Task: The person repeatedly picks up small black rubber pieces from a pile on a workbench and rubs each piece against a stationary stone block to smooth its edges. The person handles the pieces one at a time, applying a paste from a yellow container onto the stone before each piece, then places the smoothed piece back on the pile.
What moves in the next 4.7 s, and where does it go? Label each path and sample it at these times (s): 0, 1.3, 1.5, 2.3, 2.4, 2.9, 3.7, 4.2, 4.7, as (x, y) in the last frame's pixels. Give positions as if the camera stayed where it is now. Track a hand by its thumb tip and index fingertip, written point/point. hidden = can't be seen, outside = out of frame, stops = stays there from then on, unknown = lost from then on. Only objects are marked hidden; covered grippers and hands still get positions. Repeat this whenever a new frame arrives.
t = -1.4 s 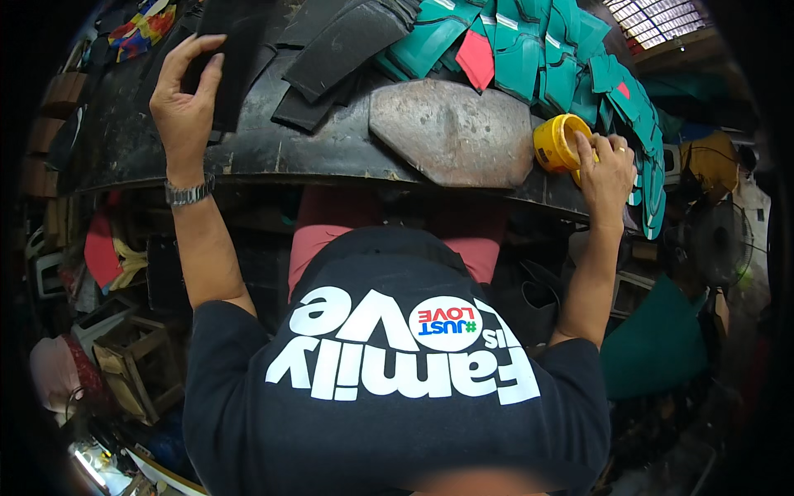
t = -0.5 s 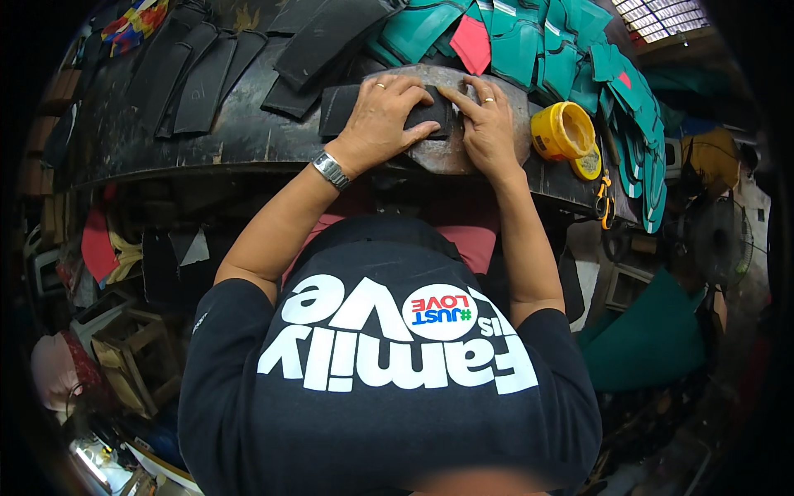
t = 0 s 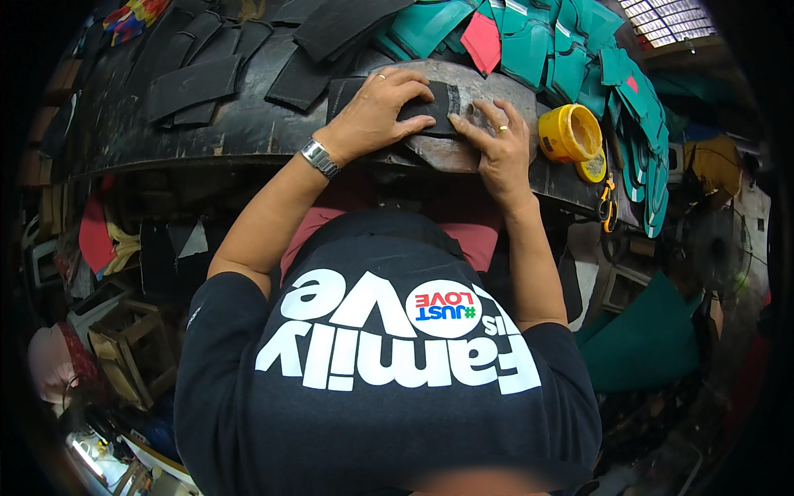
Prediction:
black rubber piece: (392, 107) (432, 76) (405, 105) (402, 105) (402, 107) (401, 105) (407, 112) outside outside
left hand: (429, 122)/(427, 98) (444, 92)/(450, 80) (434, 137)/(428, 118) (439, 128)/(444, 105) (440, 128)/(444, 104) (437, 123)/(442, 99) (429, 107)/(426, 85) outside (276, 6)/outside
right hand: (478, 135)/(452, 119) (564, 131)/(580, 133) (565, 127)/(579, 130) (459, 120)/(465, 98) (457, 118)/(464, 95) (450, 176)/(455, 145) (462, 98)/(481, 71) (479, 107)/(518, 78) (479, 111)/(518, 78)

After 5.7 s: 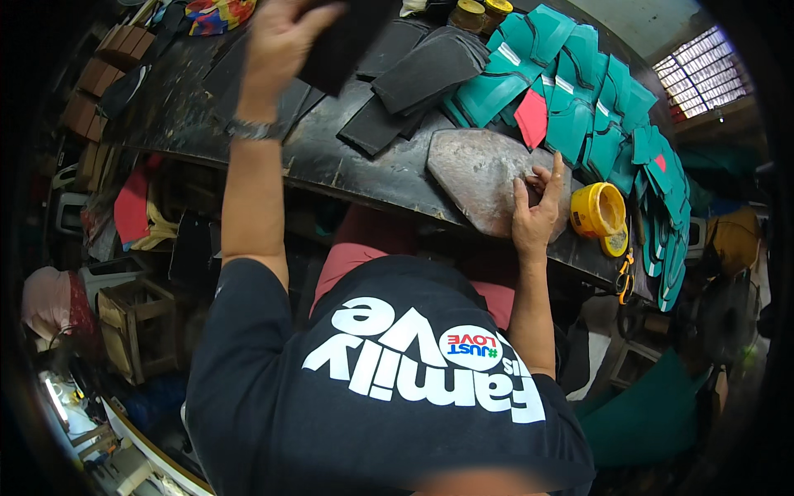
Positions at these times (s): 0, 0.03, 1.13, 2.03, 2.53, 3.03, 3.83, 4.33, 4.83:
black rubber piece: (347, 35) (372, 45) (384, 34) (378, 66) stops
black rubber piece: hidden hidden hidden (266, 101) (263, 79) (438, 157) (438, 167) (438, 168) (441, 184)
left hand: (333, 16)/outside (363, 20)/outside (380, 16)/outside (313, 85)/(299, 80) (299, 80)/(281, 58) (462, 140)/(477, 124) (475, 183)/(478, 158) (475, 183)/(476, 159) (463, 165)/(463, 140)
right hand: (515, 182)/(555, 152) (515, 182)/(556, 152) (517, 182)/(559, 155) (522, 190)/(540, 164) (586, 213)/(602, 211) (608, 210)/(621, 214) (487, 180)/(494, 156) (490, 212)/(493, 188) (541, 204)/(542, 190)

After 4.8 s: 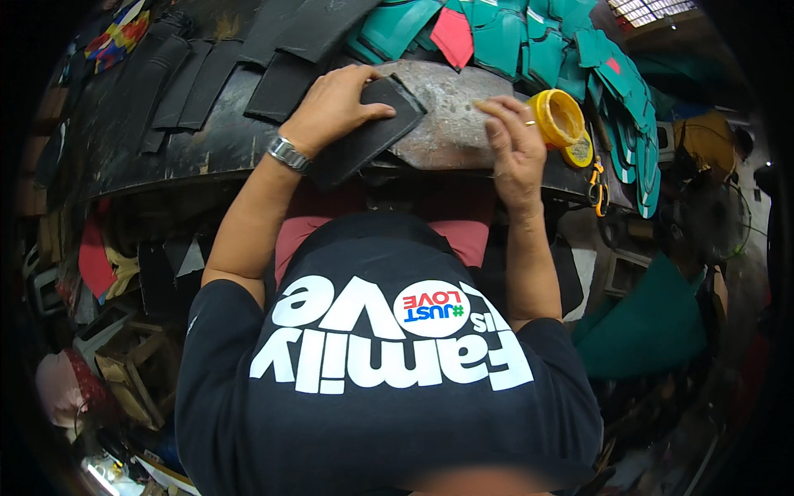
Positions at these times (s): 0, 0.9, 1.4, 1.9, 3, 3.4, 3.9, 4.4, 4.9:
black rubber piece: (366, 130) (356, 111) (354, 114) (356, 112) (275, 30) (261, 41) stops
black rubber piece: (208, 84) (208, 84) (208, 84) (208, 84) (208, 84) (208, 84) (209, 79) (162, 60) (364, 102)
left hand: (386, 104)/(380, 78) (404, 122)/(402, 103) (399, 119)/(396, 102) (396, 117)/(393, 101) (278, 7)/(260, 1) (235, 60)/(214, 51) (227, 75)/(215, 71) (179, 61)/(169, 53) (392, 132)/(407, 99)
right hand: (482, 124)/(480, 109) (530, 127)/(545, 130) (416, 119)/(419, 93) (413, 171)/(415, 143) (436, 124)/(459, 84) (438, 125)/(459, 84) (550, 109)/(556, 100) (563, 107)/(577, 105) (501, 136)/(501, 132)

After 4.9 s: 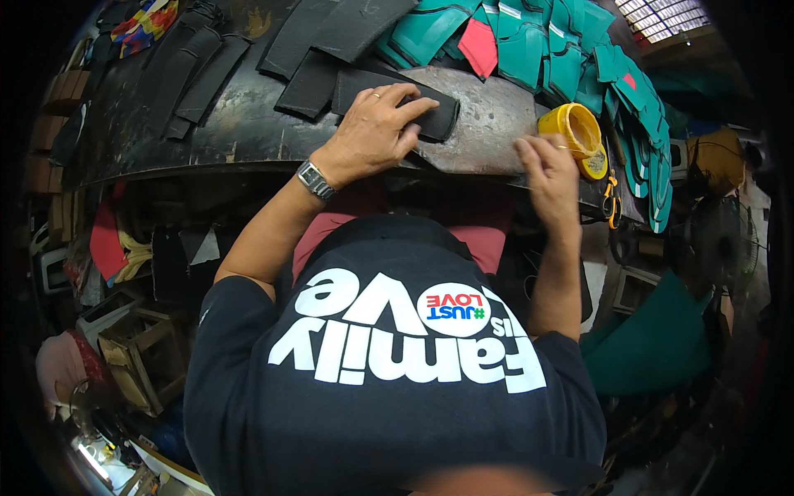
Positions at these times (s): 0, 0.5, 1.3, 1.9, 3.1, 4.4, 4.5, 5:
black rubber piece: (396, 103) (394, 101) (397, 102) (418, 85) (396, 108) (397, 108) (396, 108) (371, 70)
left hand: (417, 135)/(433, 105) (431, 143)/(440, 116) (421, 113)/(430, 96) (408, 90)/(420, 74) (434, 129)/(435, 112) (419, 111)/(418, 89) (418, 112)/(417, 86) (363, 52)/(359, 40)
right hand: (521, 145)/(521, 142) (449, 125)/(455, 101) (439, 157)/(447, 134) (564, 118)/(569, 115) (459, 111)/(452, 95) (446, 134)/(450, 109) (443, 127)/(450, 101) (474, 99)/(510, 71)

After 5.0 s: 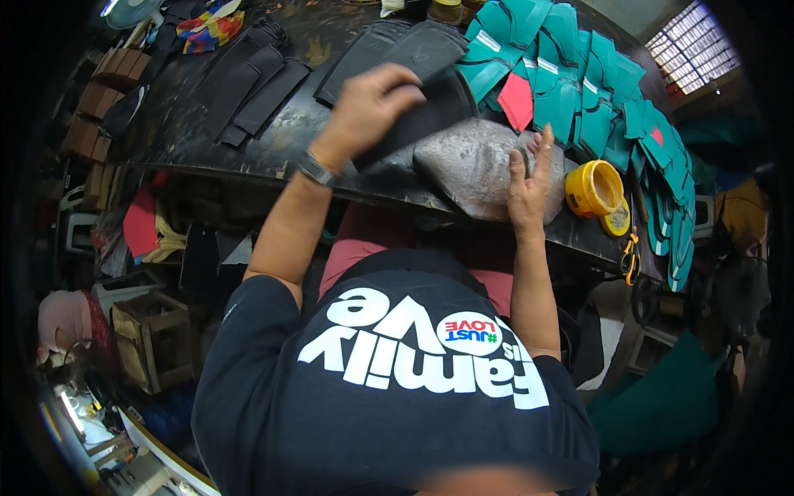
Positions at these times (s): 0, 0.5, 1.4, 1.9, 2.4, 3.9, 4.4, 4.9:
black rubber piece: (416, 118) (346, 68) (343, 79) stops
black rubber piece: hidden (238, 93) (248, 69) (434, 153) (433, 155) (436, 155) (434, 156) (441, 145)
left hand: (411, 97)/(409, 84) (354, 52)/(343, 39) (234, 55)/(228, 48) (472, 150)/(479, 136) (476, 175)/(479, 148) (460, 162)/(464, 143) (461, 159)/(464, 135) (463, 170)/(473, 159)
right hand: (507, 151)/(543, 125) (503, 155)/(538, 124) (612, 187)/(617, 179) (594, 184)/(609, 188) (523, 200)/(521, 189) (477, 218)/(479, 195) (485, 163)/(495, 141) (573, 185)/(595, 180)

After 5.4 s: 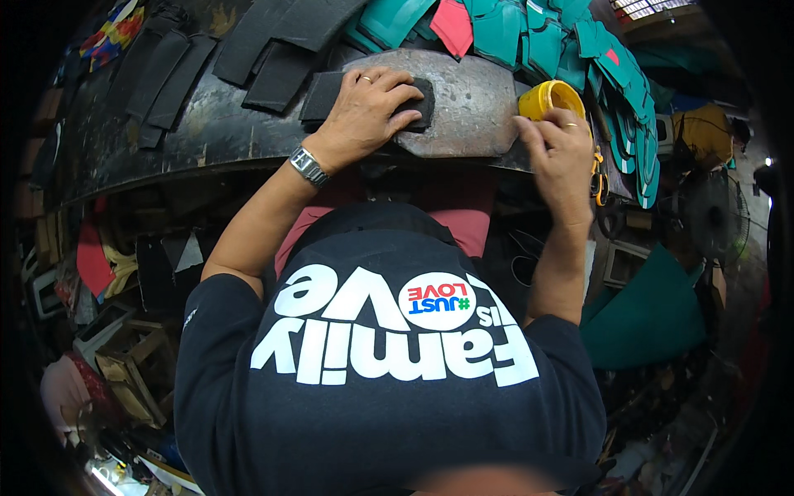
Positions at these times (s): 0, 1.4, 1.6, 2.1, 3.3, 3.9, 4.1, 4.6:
black rubber piece: (367, 102) (371, 104) (371, 108) (242, 29) (245, 46) stops
black rubber piece: (181, 82) (181, 82) (181, 82) (181, 82) (154, 82) (359, 93) stops
left hand: (411, 115)/(416, 94) (393, 103)/(389, 74) (395, 105)/(390, 80) (242, 6)/(234, 3) (173, 47)/(169, 50) (391, 125)/(403, 97) (418, 136)/(425, 106) (409, 115)/(415, 92)
right hand: (517, 124)/(529, 129) (423, 100)/(428, 73) (434, 87)/(448, 54) (459, 88)/(484, 57) (559, 103)/(563, 87) (570, 106)/(584, 112) (569, 122)/(582, 136) (428, 122)/(429, 94)

